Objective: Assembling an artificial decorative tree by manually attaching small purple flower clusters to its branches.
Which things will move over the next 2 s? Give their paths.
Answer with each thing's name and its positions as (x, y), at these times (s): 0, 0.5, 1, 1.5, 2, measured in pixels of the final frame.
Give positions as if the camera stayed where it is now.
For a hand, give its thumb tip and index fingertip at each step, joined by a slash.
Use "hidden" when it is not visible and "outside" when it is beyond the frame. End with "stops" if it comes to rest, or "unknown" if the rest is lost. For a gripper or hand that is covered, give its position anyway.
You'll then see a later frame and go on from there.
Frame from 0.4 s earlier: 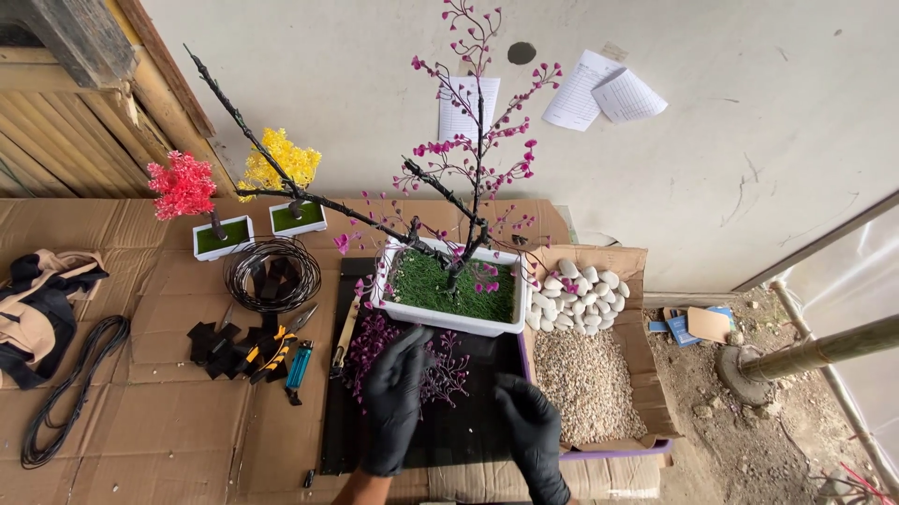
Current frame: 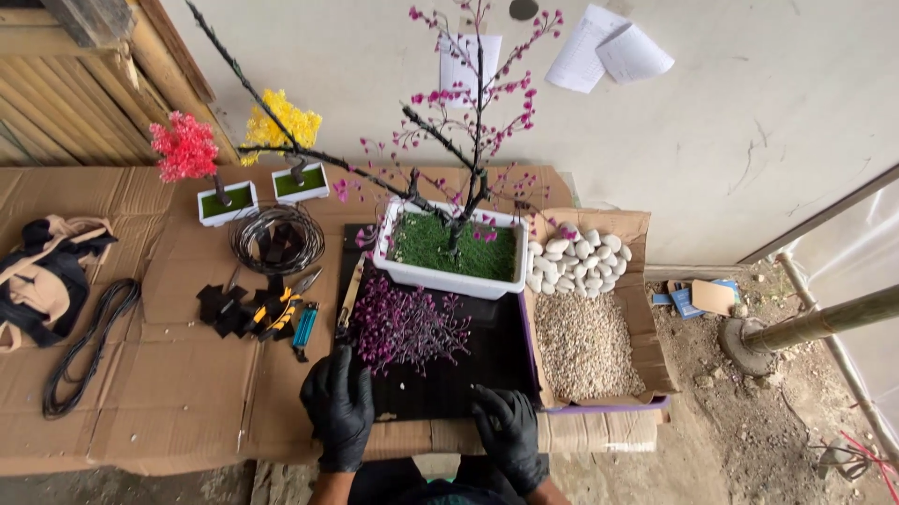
left hand: (364, 367)/(345, 347) (378, 382)/(357, 359) (367, 380)/(349, 361) (372, 372)/(361, 356) (372, 268)/(366, 259)
right hand: (475, 405)/(478, 388) (465, 406)/(469, 389) (463, 402)/(468, 384) (466, 401)/(472, 386) (494, 349)/(501, 324)

